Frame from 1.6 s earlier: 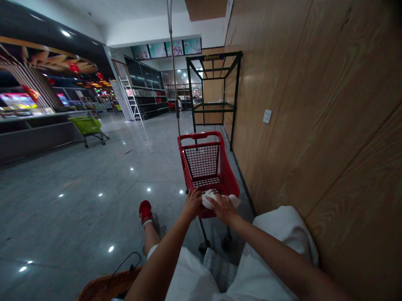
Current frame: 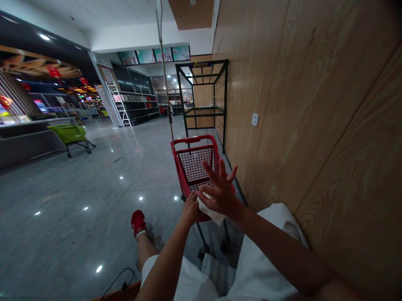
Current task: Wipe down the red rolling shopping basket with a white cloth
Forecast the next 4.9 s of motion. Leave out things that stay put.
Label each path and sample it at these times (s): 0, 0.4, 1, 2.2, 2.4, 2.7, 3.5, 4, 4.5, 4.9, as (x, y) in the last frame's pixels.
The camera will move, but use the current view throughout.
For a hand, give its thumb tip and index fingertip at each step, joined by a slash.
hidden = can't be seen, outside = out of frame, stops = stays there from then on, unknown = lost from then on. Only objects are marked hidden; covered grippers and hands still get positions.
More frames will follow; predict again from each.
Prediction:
white cloth: (212, 211) (208, 206) (225, 195) (227, 196) (219, 200) (216, 202) (219, 199) (207, 204) (217, 198) (222, 196)
left hand: (201, 207)/(203, 195) (201, 207)/(204, 197) (204, 213)/(203, 209) (204, 214)/(204, 212) (205, 212)/(207, 209) (202, 214)/(203, 210) (200, 215)/(199, 213) (200, 212)/(201, 207) stops
right hand: (198, 191)/(202, 192) (197, 210)/(193, 190) (220, 202)/(218, 196) (227, 202)/(221, 199) (216, 208)/(211, 204) (219, 209)/(212, 206) (220, 206)/(214, 202) (204, 213)/(198, 206) (215, 207)/(209, 201) (221, 204)/(215, 200)

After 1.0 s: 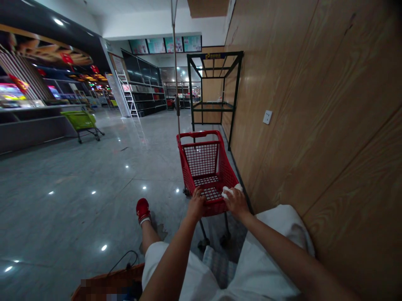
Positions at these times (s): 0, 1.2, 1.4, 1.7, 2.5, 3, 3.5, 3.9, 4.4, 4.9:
white cloth: (231, 191) (233, 192) (225, 195) (222, 197) (225, 194) (213, 198) (223, 194) (228, 192) (219, 200) (227, 201)
right hand: (226, 198)/(224, 191) (233, 198)/(227, 195) (221, 202)/(217, 198) (224, 204)/(217, 201) (226, 201)/(219, 197) (209, 206)/(204, 199) (220, 201)/(214, 195) (226, 200)/(220, 195) (218, 204)/(213, 198) (216, 209)/(212, 202)

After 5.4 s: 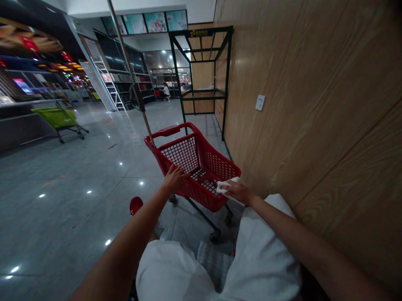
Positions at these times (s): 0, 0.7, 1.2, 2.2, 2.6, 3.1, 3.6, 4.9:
red rolling shopping basket: (195, 170) (194, 165) (189, 160) (187, 160) (184, 160) (188, 160) stops
white cloth: (225, 185) (225, 177) (224, 165) (193, 166) (219, 166) (197, 165) (227, 165) (197, 167)
left hand: (186, 184)/(191, 177) (198, 175)/(198, 171) (178, 161)/(172, 164) (180, 161)/(175, 164) (182, 161)/(175, 164) (186, 161)/(178, 164) stops
right hand: (224, 193)/(219, 189) (219, 181)/(218, 173) (218, 168)/(215, 164) (185, 164)/(183, 160) (216, 166)/(214, 162) (191, 166)/(190, 161) (225, 167)/(222, 162) (192, 169)/(192, 161)

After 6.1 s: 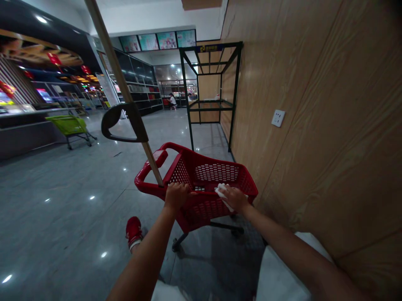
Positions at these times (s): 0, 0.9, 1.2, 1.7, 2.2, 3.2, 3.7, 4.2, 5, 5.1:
red rolling shopping basket: (199, 186) (201, 188) (201, 190) (203, 188) (198, 187) (202, 188) (196, 207) (195, 206) (208, 201) (209, 203)
white cloth: (223, 193) (213, 194) (248, 194) (181, 187) (198, 184) (233, 173) (231, 187) (206, 186) (235, 174) (245, 173)
left hand: (194, 190)/(185, 191) (194, 190)/(186, 192) (171, 194)/(170, 185) (153, 182)/(154, 185) (165, 184)/(165, 187) (188, 183)/(189, 179) (175, 201)/(175, 203) (177, 205)/(177, 207) (205, 203)/(203, 205) (205, 203)/(203, 205)
right hand: (223, 197)/(218, 190) (211, 196)/(207, 190) (247, 198)/(240, 192) (171, 193)/(168, 186) (198, 187)/(192, 185) (225, 179)/(216, 176) (224, 184)/(221, 178) (203, 194)/(195, 189) (232, 181)/(223, 176) (241, 177)/(233, 172)

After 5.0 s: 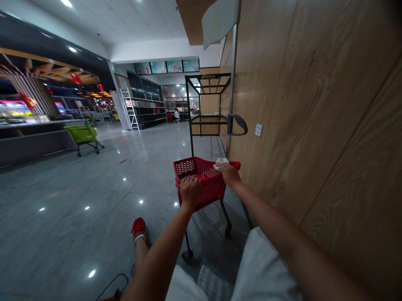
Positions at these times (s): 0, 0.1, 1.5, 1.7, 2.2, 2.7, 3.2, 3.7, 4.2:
red rolling shopping basket: (202, 181) (203, 181) (203, 182) (203, 181) (203, 182) (203, 182) (202, 184) (201, 183) (207, 194)
white cloth: (221, 164) (229, 164) (228, 165) (211, 170) (216, 168) (222, 166) (202, 178) (238, 165) (224, 183)
left hand: (200, 180)/(199, 184) (200, 180)/(199, 184) (203, 182)/(202, 185) (202, 182)/(202, 184) (204, 182)/(202, 185) (198, 185)/(196, 181) (185, 185)/(189, 185) (229, 200)/(227, 185) (202, 210)/(201, 194)
right hand: (219, 168)/(213, 165) (225, 166)/(221, 164) (224, 168)/(219, 167) (210, 177)/(204, 175) (212, 174)/(207, 172) (221, 169)/(215, 169) (204, 188)/(193, 184) (239, 170)/(233, 169) (220, 189)/(213, 187)

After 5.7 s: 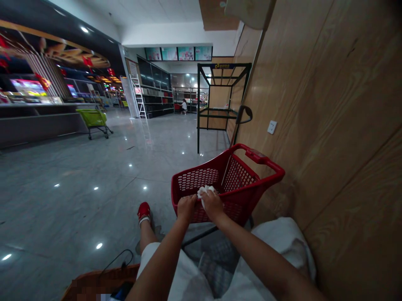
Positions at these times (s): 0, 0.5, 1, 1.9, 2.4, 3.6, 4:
white cloth: (206, 193) (210, 205) (221, 208) (199, 205) (207, 203) (215, 197) (188, 208)
left hand: (198, 204)/(197, 201) (206, 198)/(205, 187) (224, 198)/(222, 196) (199, 204)/(204, 196) (206, 203)/(212, 196) (214, 201)/(220, 193) (186, 210)/(195, 201)
right hand: (203, 195)/(201, 192) (209, 206)/(207, 187) (227, 190)/(230, 194) (221, 191)/(223, 194) (222, 191)/(223, 195) (222, 191)/(223, 195) (227, 184)/(227, 188)

